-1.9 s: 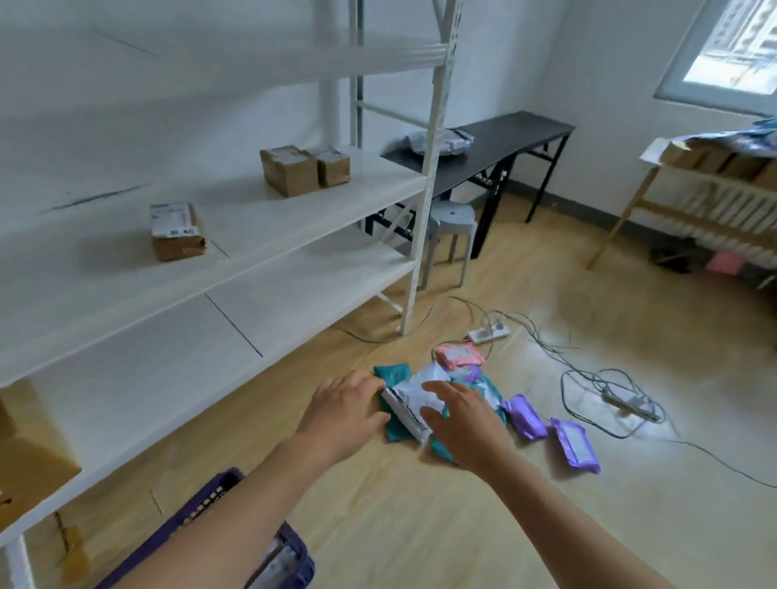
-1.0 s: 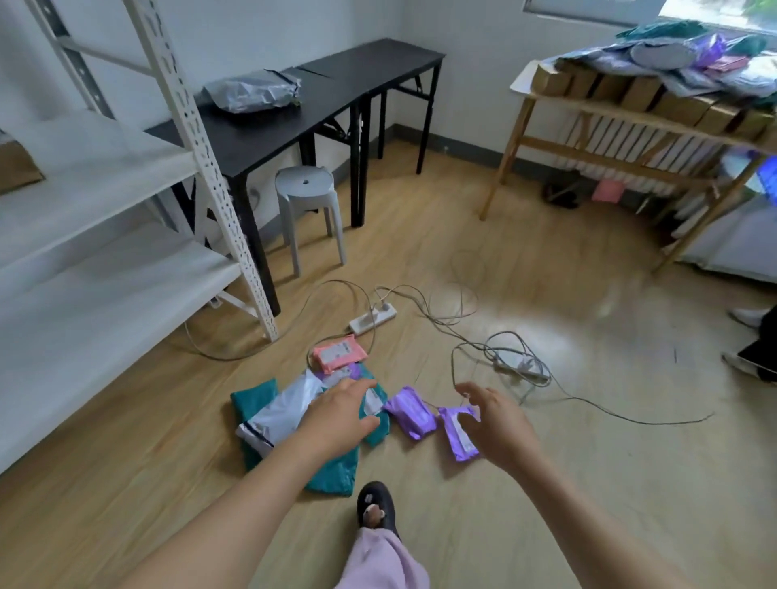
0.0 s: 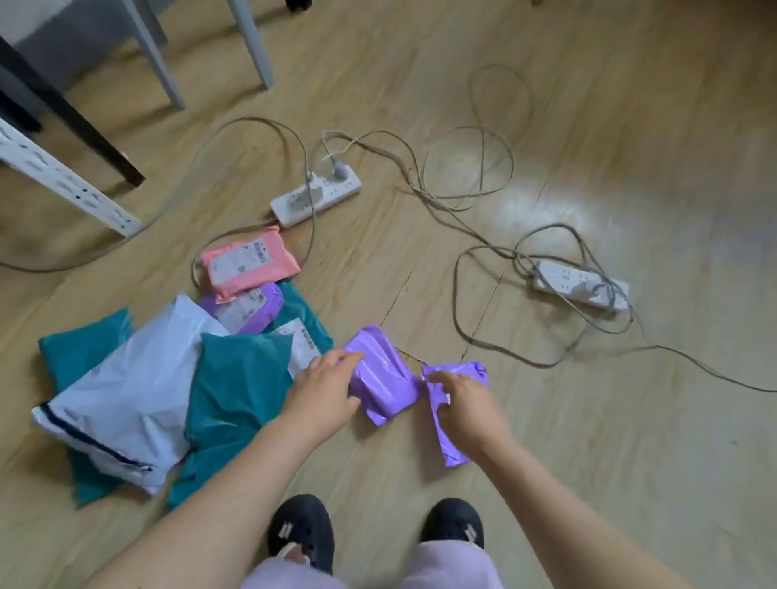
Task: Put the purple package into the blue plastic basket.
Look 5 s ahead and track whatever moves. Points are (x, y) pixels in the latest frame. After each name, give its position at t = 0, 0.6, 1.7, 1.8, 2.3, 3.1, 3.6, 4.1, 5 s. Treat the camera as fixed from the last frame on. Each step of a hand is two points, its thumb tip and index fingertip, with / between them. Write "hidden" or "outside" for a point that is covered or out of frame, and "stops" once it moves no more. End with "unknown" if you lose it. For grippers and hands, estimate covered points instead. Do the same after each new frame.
purple package with yellow-marked label: (382, 374) (383, 372) (398, 310) (396, 309) (389, 334) (373, 346) (367, 345) (274, 309) hidden
purple package with plain white label: (456, 413) (456, 413) (456, 413) (456, 413) (456, 413) (456, 413) (455, 398) (393, 323) hidden
left hand: (355, 391)/(363, 344) (355, 389)/(372, 372) (350, 308)/(367, 323) (378, 327)/(376, 327) (368, 334)/(368, 324) (377, 355)/(373, 348) (369, 353)/(368, 349) (280, 322)/(277, 319) unknown
right hand: (452, 402)/(429, 373) (428, 372)/(410, 354) (423, 320)/(418, 313) (416, 327)/(411, 314) (412, 314)/(426, 306) (440, 383)/(426, 350) (447, 349)/(450, 346) (441, 303)/(442, 308) unknown

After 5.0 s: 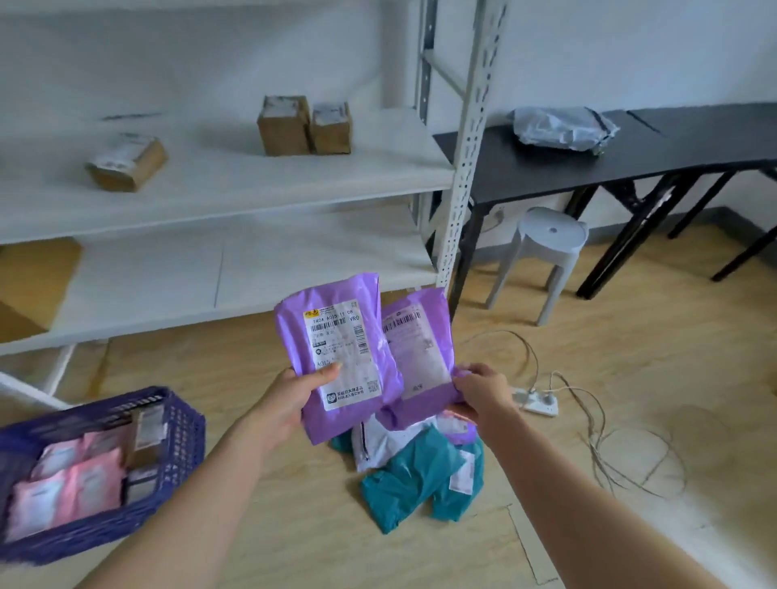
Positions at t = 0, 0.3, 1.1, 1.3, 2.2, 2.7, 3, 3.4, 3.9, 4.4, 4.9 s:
purple package with yellow-marked label: (339, 355) (162, 383) outside outside outside (39, 468) (42, 467) (39, 461) (57, 468) (28, 456) (28, 456)
purple package with plain white label: (415, 357) (247, 369) outside outside (2, 412) (84, 451) (85, 449) (90, 448) (103, 453) (82, 452) (82, 452)
left hand: (340, 369)/(344, 361) (151, 398)/(165, 385) outside outside outside (17, 473)/(19, 476) (18, 470)/(13, 460) (56, 477)/(58, 451) (68, 492)/(80, 459) (31, 464)/(44, 438) outside/(5, 361)
right hand: (455, 381)/(451, 373) (310, 404)/(292, 379) (24, 394)/outside (4, 380)/outside (34, 418)/(35, 418) (99, 453)/(106, 456) (106, 447)/(116, 440) (73, 476)/(84, 446) (94, 473)/(92, 445) (48, 455)/(61, 424) outside/(14, 352)

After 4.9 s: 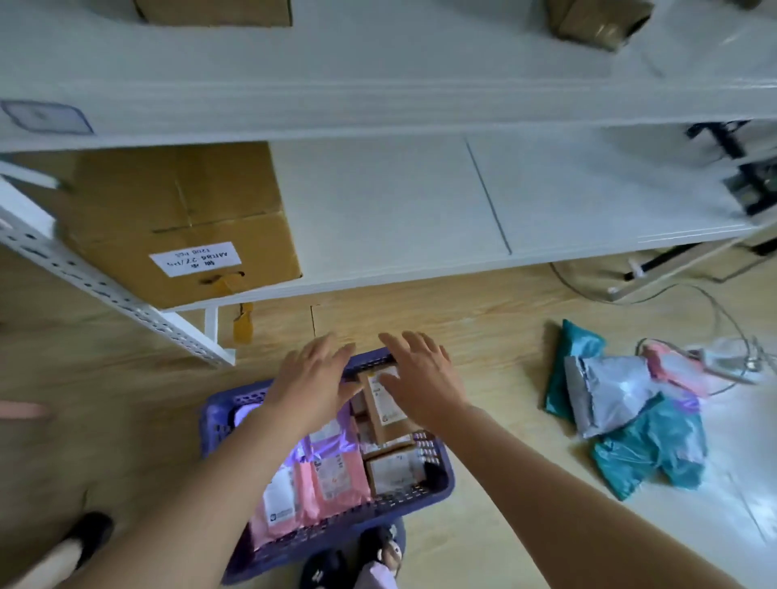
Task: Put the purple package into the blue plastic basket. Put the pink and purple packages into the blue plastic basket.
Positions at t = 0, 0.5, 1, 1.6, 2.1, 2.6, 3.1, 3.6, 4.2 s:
left hand: (362, 377)/(356, 335) (609, 437)/(586, 334) outside outside outside outside outside (736, 363)/(724, 350) (696, 369)/(679, 350)
right hand: (379, 369)/(380, 324) (675, 462)/(679, 345) outside outside outside outside outside (747, 383)/(734, 378) (714, 374)/(718, 370)

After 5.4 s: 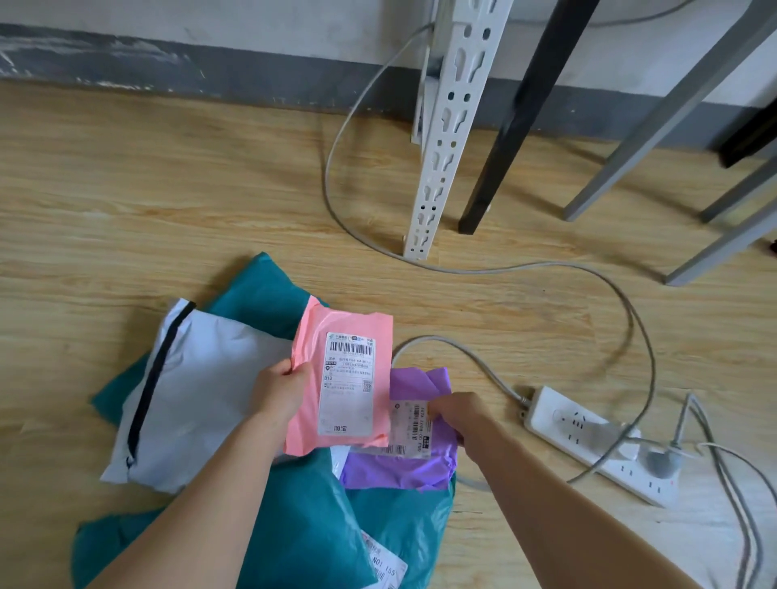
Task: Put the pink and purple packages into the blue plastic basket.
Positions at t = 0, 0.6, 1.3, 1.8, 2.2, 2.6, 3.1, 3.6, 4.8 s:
pink package: (342, 378) (225, 238) hidden hidden hidden hidden hidden outside outside
small purple package: (401, 430) (476, 313) hidden hidden hidden hidden hidden outside outside
left hand: (303, 364)/(311, 372) (31, 185)/(65, 180) unknown
right hand: (430, 422)/(427, 418) (489, 263)/(499, 267) unknown

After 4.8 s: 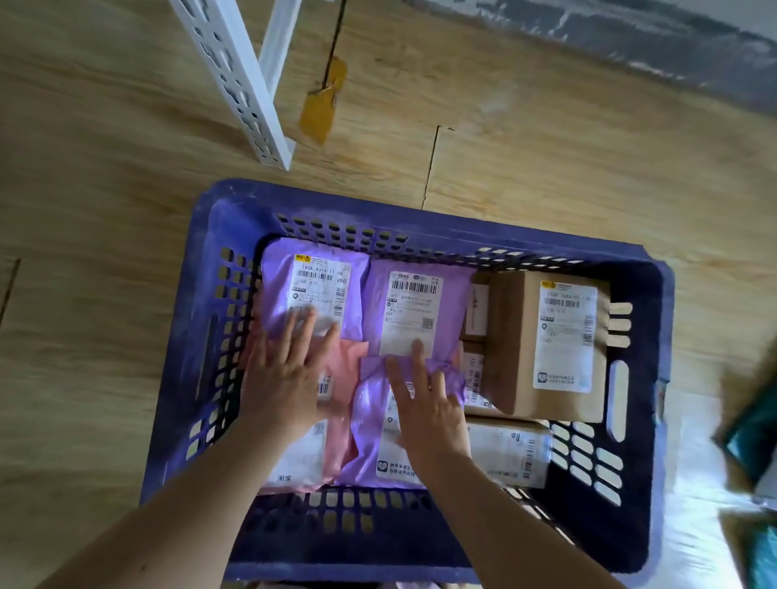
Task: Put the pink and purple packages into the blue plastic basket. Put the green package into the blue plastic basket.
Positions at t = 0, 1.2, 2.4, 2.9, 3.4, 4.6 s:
pink package: (306, 419) (289, 456) stops
small purple package: (402, 424) (420, 450) stops
left hand: (354, 411)/(329, 316) outside/(736, 341) unknown
right hand: (410, 451)/(398, 363) outside unknown

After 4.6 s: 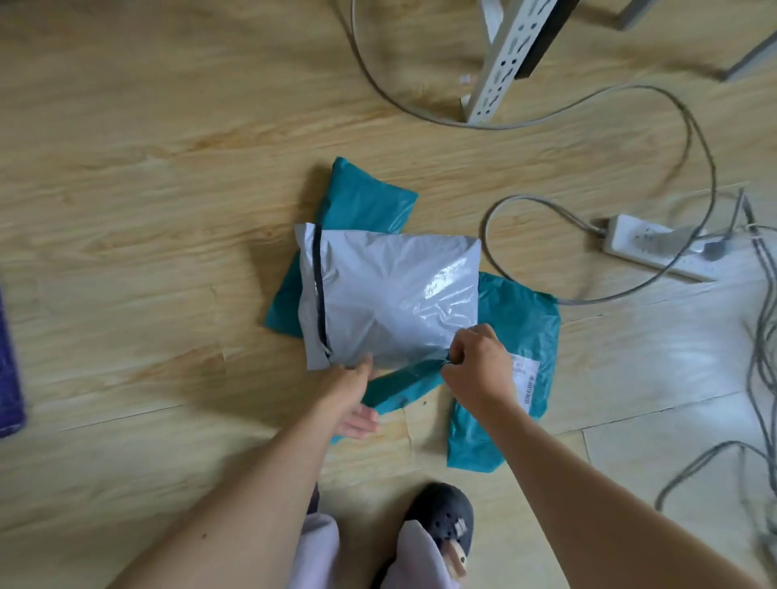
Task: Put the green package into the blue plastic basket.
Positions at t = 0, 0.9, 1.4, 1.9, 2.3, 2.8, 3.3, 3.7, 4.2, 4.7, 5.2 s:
green package: (401, 387) hidden hidden hidden hidden outside outside outside outside hidden hidden

